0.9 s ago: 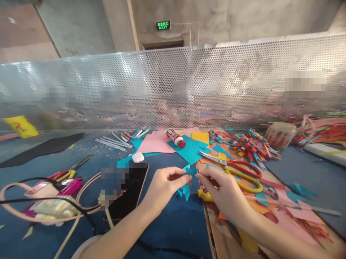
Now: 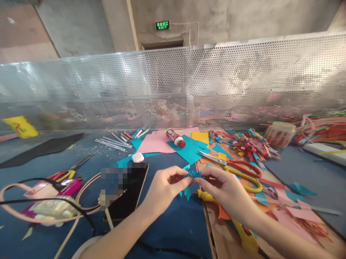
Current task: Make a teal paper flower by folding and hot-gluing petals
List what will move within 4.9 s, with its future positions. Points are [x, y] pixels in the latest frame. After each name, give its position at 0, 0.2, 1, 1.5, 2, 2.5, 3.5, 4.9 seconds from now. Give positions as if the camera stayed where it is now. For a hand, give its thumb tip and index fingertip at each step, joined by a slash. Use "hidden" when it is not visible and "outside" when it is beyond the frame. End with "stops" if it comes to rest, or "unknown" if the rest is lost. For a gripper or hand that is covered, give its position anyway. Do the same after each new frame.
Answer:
yellow hot glue gun: [217, 203] [217, 203] [217, 203] [217, 203] [217, 203] [232, 200] [260, 195] [233, 178]
teal paper flower: [193, 175] [193, 176] [194, 178] [193, 175] [192, 177] [182, 165] [182, 168] [197, 183]
left hand: [192, 178]/[192, 180] [193, 179]/[192, 180] [194, 182]/[191, 185] [193, 180]/[191, 184] [192, 179]/[190, 176] [184, 167]/[184, 166] [185, 169]/[183, 172] [200, 186]/[199, 190]

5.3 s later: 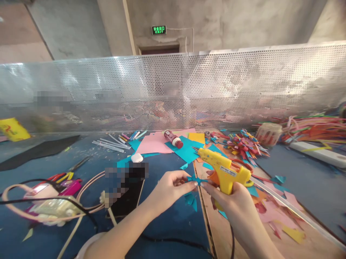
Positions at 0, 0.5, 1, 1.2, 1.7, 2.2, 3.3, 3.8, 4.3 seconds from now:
yellow hot glue gun: [226, 171] [240, 180] [238, 183] [237, 183] [243, 183] [238, 195] hidden [240, 203] hidden
teal paper flower: [195, 180] [191, 183] [191, 186] [191, 186] [187, 167] [186, 166] [188, 171] [188, 171] [182, 164]
left hand: [197, 184]/[197, 187] [195, 182]/[199, 182] [196, 186]/[200, 185] [196, 188]/[200, 186] [188, 171]/[188, 173] [186, 169]/[187, 171] [188, 173]/[188, 173] [188, 173]/[188, 173] [182, 167]/[181, 166]
right hand: [204, 182]/[206, 184] [215, 188]/[215, 186] [213, 190]/[214, 194] [211, 190]/[213, 193] [217, 190]/[216, 194] [221, 200]/[222, 205] unknown

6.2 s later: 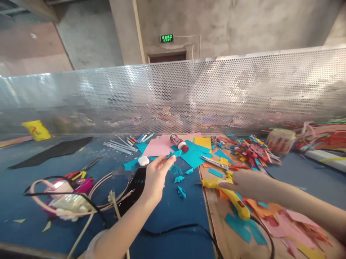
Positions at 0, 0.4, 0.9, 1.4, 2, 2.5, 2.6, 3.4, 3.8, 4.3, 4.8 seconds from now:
teal paper flower: [175, 155] [173, 154] [175, 157] [185, 168] [188, 168] stops
folded teal paper petal: [179, 179] [176, 176] [189, 159] [201, 165] [195, 167] stops
left hand: [174, 157]/[174, 161] [173, 156]/[172, 163] [175, 158]/[174, 165] [184, 166]/[185, 170] [189, 170]/[189, 174] [189, 171]/[190, 175] [190, 171]/[190, 175] [188, 171]/[189, 174] [189, 172]/[189, 177] stops

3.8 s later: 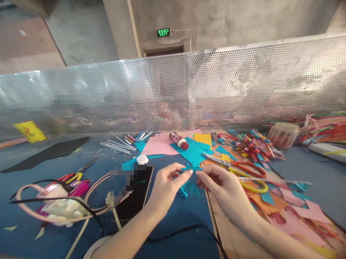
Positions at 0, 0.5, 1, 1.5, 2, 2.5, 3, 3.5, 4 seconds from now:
teal paper flower: [191, 168] [191, 168] [190, 170] [190, 171] [190, 173] [195, 175] [200, 171] [214, 152] [188, 192]
folded teal paper petal: [196, 168] [197, 167] [196, 168] [196, 170] [194, 171] [199, 175] [205, 170] [223, 151] [198, 200]
left hand: [191, 171]/[190, 176] [191, 171]/[190, 175] [191, 172]/[191, 174] [191, 173]/[191, 175] [193, 176]/[194, 179] [196, 180]/[196, 172] [181, 162]/[185, 165] [176, 165]/[178, 155] [204, 204]/[197, 176]
right hand: [198, 172]/[198, 181] [197, 172]/[199, 183] [197, 174]/[196, 178] [196, 177]/[197, 178] [198, 173]/[200, 181] [201, 171]/[204, 181] [207, 166]/[210, 175] [225, 148]/[222, 156] [193, 189]/[191, 192]

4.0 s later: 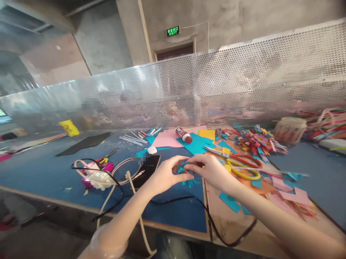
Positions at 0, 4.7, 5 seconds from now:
teal paper flower: [182, 168] [194, 155] [177, 139]
left hand: [193, 176]/[191, 159] [189, 154]/[187, 154] [175, 141]/[173, 140]
right hand: [186, 166]/[185, 169] [229, 173]/[222, 167] unknown

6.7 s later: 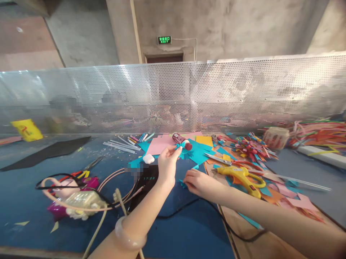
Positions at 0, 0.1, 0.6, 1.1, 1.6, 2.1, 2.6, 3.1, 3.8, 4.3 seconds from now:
teal paper flower: [181, 146] [181, 147] [188, 152] [196, 164] [203, 160] [207, 163] stops
folded teal paper petal: [183, 184] [183, 184] [195, 165] [200, 169] [209, 158] [211, 161] [210, 161] stops
left hand: [181, 148]/[179, 147] [181, 148]/[179, 148] [189, 152]/[186, 151] [197, 158]/[194, 156] [201, 160]/[196, 159] [204, 163]/[199, 162] stops
right hand: [187, 185]/[185, 187] [187, 189]/[183, 186] [198, 173]/[194, 172] [202, 171]/[199, 171] [215, 159]/[217, 150] [214, 161]/[219, 152] [213, 162]/[217, 153] [212, 163]/[217, 155] [208, 164]/[205, 168] [209, 165]/[207, 171]

